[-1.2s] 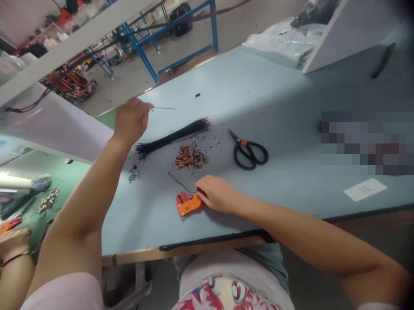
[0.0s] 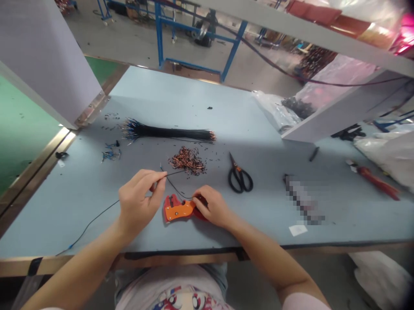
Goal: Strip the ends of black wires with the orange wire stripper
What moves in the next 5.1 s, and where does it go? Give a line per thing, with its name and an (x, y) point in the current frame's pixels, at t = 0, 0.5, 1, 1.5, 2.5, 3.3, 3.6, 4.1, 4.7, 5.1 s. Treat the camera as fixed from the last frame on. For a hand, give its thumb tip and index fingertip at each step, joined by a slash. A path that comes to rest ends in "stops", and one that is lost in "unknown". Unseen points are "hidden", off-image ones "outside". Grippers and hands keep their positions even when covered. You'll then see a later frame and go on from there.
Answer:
orange wire stripper: (182, 210) (182, 210) (182, 210) (182, 210) (182, 210) (182, 210) (182, 210) (184, 209) (201, 183) (200, 182)
long black wire: (116, 202) (120, 204) (119, 198) (89, 191) (169, 142) (161, 143) stops
short black wire: (175, 189) (175, 189) (175, 189) (175, 189) (175, 189) (155, 175) (150, 172) (151, 163) (152, 172) (158, 178)
left hand: (162, 179)/(169, 177) (161, 179)/(169, 177) (161, 179)/(168, 177) (145, 166)/(148, 160) (171, 146)/(172, 146) (169, 170)/(171, 168) (162, 164)/(165, 160) (157, 161)/(163, 155) (163, 166)/(167, 166) (168, 174)/(172, 172)
right hand: (195, 199)/(194, 201) (195, 199)/(194, 201) (195, 199)/(194, 201) (196, 199)/(194, 201) (195, 199)/(193, 200) (183, 194)/(187, 189) (191, 185)/(194, 183) (196, 220)/(196, 202) (201, 198)/(189, 185) (204, 189)/(189, 187)

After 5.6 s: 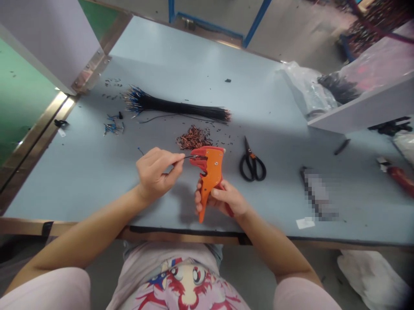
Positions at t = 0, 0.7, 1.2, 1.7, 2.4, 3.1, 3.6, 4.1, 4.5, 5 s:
orange wire stripper: (212, 174) (211, 175) (212, 175) (213, 174) (214, 175) (237, 156) (218, 163) (221, 166) (218, 163) (216, 168)
short black wire: (172, 164) (172, 172) (173, 170) (173, 170) (173, 173) (163, 158) (170, 162) (183, 160) (167, 153) (171, 156)
left hand: (181, 160)/(185, 160) (184, 162)/(187, 162) (185, 162)/(187, 163) (186, 162)/(187, 163) (186, 164)/(189, 165) (178, 153)/(181, 153) (178, 158)/(183, 157) (180, 162)/(183, 162) (177, 151)/(179, 149) (179, 154)/(184, 153)
right hand: (212, 192)/(198, 188) (210, 193)/(199, 192) (209, 194)/(201, 193) (210, 195)/(202, 193) (207, 196)/(208, 197) (228, 172)/(229, 178) (218, 178)/(209, 176) (219, 191)/(207, 181) (221, 173)/(210, 173) (212, 191)/(203, 184)

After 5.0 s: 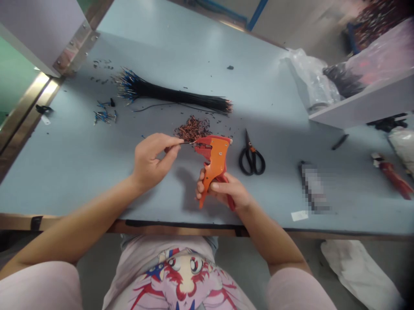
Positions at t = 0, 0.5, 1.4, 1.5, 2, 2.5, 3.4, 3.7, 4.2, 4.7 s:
orange wire stripper: (216, 162) (214, 167) (212, 170) (213, 170) (211, 167) (213, 166) (223, 155) (223, 155) (220, 157) (215, 162)
short black wire: (169, 148) (169, 158) (175, 160) (176, 160) (173, 165) (174, 166) (171, 153) (177, 152) stops
left hand: (177, 146)/(183, 145) (182, 153)/(188, 151) (184, 156)/(187, 157) (184, 155)/(187, 158) (184, 156)/(187, 159) (185, 158)/(187, 161) (177, 150)/(184, 149) (178, 153)/(185, 150) (182, 149)/(188, 147) (183, 151)/(188, 153)
right hand: (212, 185)/(202, 178) (210, 192)/(199, 186) (208, 187)/(202, 190) (207, 188)/(202, 190) (207, 188)/(203, 190) (206, 187)/(210, 192) (223, 169)/(214, 169) (221, 172)/(213, 171) (219, 173)/(211, 172) (214, 185)/(203, 178)

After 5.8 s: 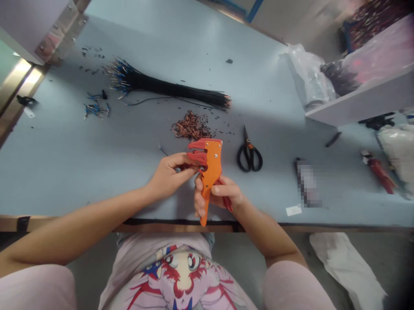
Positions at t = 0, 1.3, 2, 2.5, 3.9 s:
orange wire stripper: (211, 168) (210, 165) (218, 150) (217, 155) (213, 164)
short black wire: (179, 167) (181, 169) (173, 153) (168, 140) (173, 150)
left hand: (196, 168)/(201, 168) (202, 170)/(202, 171) (184, 152)/(187, 152) (177, 139)/(180, 137) (183, 150)/(187, 152)
right hand: (213, 189)/(200, 188) (209, 179)/(207, 187) (223, 158)/(213, 164) (208, 176)/(204, 173) (208, 184)/(202, 186)

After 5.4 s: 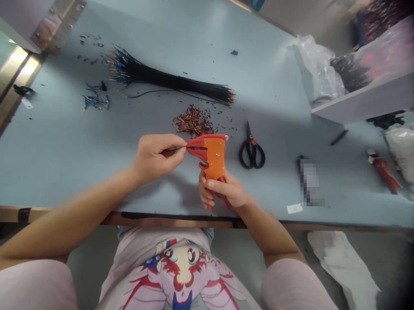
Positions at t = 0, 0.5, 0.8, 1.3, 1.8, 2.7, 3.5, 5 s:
orange wire stripper: (215, 162) (216, 160) (246, 139) (217, 151) (218, 156) (215, 160) (214, 160) (227, 148)
short black wire: (171, 150) (171, 151) (153, 124) (162, 135) (178, 146) (174, 148) (173, 149) (195, 160)
left hand: (184, 148)/(186, 153) (185, 148)/(186, 153) (168, 127)/(170, 129) (176, 135)/(180, 139) (179, 146)/(184, 146) (185, 145)/(188, 150) (184, 146)/(188, 150) (191, 161)/(192, 162)
right hand: (205, 183)/(209, 187) (207, 180)/(211, 187) (234, 153)/(232, 164) (216, 169)/(206, 170) (216, 181)/(203, 177) (212, 185)/(200, 181) (210, 179)/(202, 181) (210, 172)/(209, 161)

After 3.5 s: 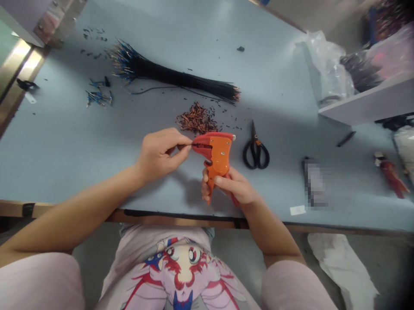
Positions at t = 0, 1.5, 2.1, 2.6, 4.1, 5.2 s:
orange wire stripper: (219, 159) (233, 148) (243, 145) (227, 144) (218, 161) (219, 161)
short black wire: (177, 147) (199, 159) (197, 155) (172, 135) (177, 147) (178, 150)
left hand: (188, 145)/(192, 148) (195, 160)/(197, 161) (194, 157)/(195, 159) (184, 135)/(187, 136) (187, 146)/(189, 150) (188, 147)/(190, 152)
right hand: (214, 179)/(206, 181) (215, 172)/(213, 160) (217, 163)/(222, 157) (218, 166)/(212, 157) (213, 183)/(205, 182) (210, 182)/(215, 189)

